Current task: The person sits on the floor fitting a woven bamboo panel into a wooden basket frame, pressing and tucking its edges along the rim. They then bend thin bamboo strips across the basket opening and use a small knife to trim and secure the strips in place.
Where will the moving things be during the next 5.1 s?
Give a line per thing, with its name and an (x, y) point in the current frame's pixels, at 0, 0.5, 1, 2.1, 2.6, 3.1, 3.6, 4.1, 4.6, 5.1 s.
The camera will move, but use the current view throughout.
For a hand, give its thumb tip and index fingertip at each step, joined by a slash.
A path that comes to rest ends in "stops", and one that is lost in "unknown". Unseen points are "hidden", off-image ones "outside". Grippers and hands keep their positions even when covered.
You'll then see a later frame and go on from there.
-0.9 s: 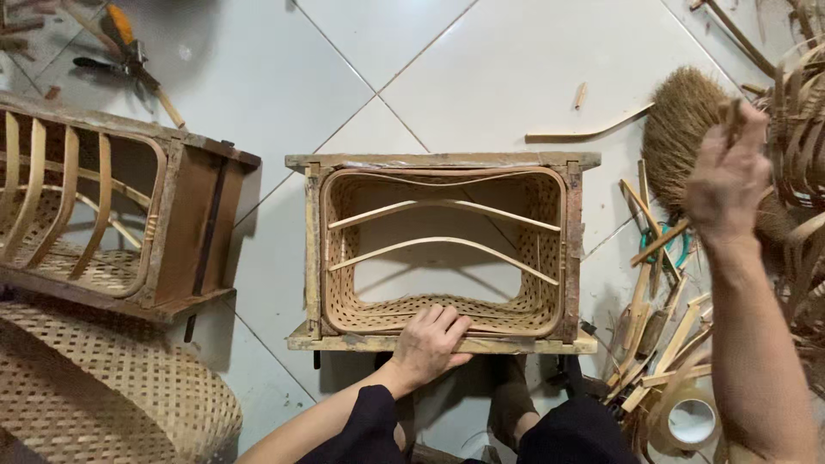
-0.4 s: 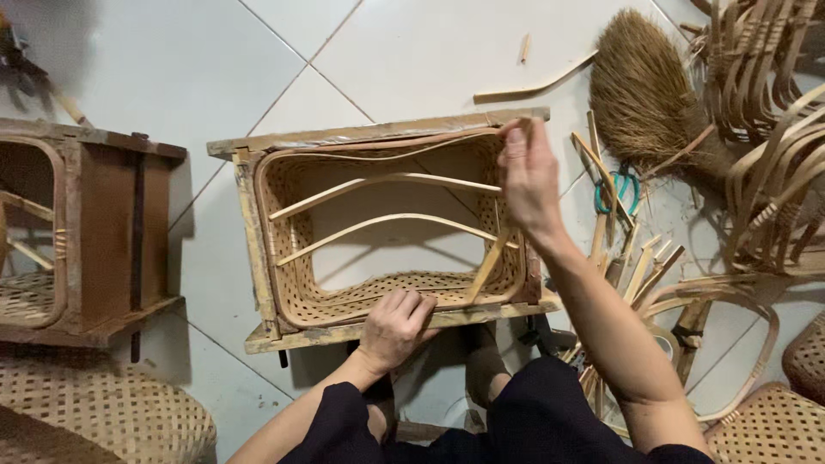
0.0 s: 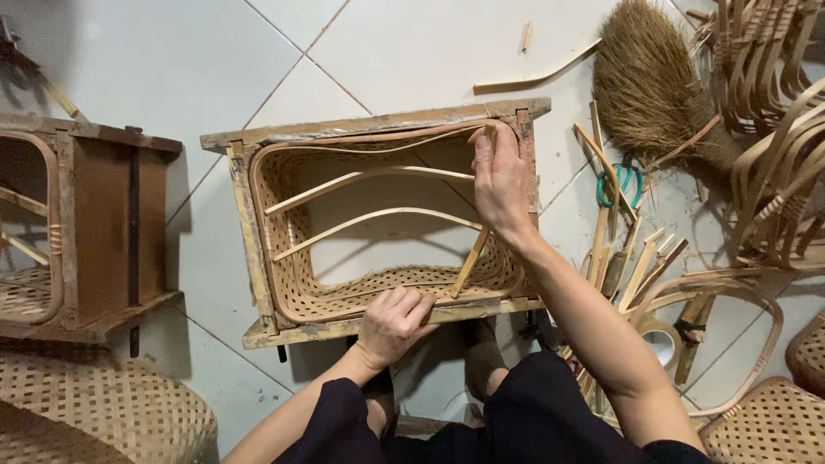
thin curved bamboo strip: (481, 241) (480, 240) (477, 243) (469, 206) stops
thin curved bamboo strip: (605, 170) (605, 170) (605, 170) (584, 106) (428, 233) (428, 239) (438, 237) (439, 236) (429, 231) (429, 213)
left hand: (433, 328)/(431, 295) (414, 156)/(409, 134) (412, 141)/(409, 132) (405, 322)/(397, 290) (406, 329)/(396, 304) (405, 249)/(390, 227) (383, 143)/(382, 130) (384, 133)/(381, 128) (367, 137)/(363, 128) (341, 147)/(340, 141)
right hand: (480, 136)/(475, 142) (459, 141)/(466, 140) (453, 151)/(458, 150) (591, 106)/(593, 105) (440, 130)/(432, 139) (417, 148)/(421, 151) (419, 157)/(430, 155) (415, 159)/(425, 155) (408, 155)/(415, 129) (381, 135)/(380, 109)

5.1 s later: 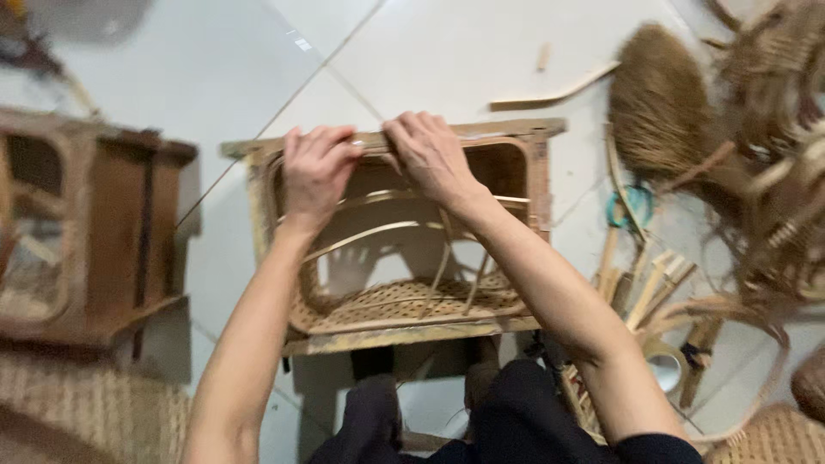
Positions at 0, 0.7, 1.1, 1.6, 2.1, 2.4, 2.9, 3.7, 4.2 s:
thin curved bamboo strip: (619, 186) (612, 93) (432, 241) (411, 248) (585, 135) (617, 237) stops
wooden-handled knife: hidden hidden hidden hidden hidden (569, 384) (562, 340) (550, 325) (549, 334)
left hand: (355, 158)/(355, 152) (388, 348)/(374, 316) (391, 339)/(383, 313) (391, 340)/(383, 314) (393, 327)/(390, 315) (383, 339)/(382, 321) (381, 325)/(375, 308) (393, 310)/(380, 285) (395, 309)/(386, 291)
right hand: (396, 147)/(396, 122) (614, 98)/(615, 89) (450, 128)/(443, 132) (414, 146)/(409, 148) (587, 130)/(581, 132) (570, 277)/(573, 273) (552, 324)/(562, 318) (427, 318)/(411, 295) (423, 320)/(417, 291)

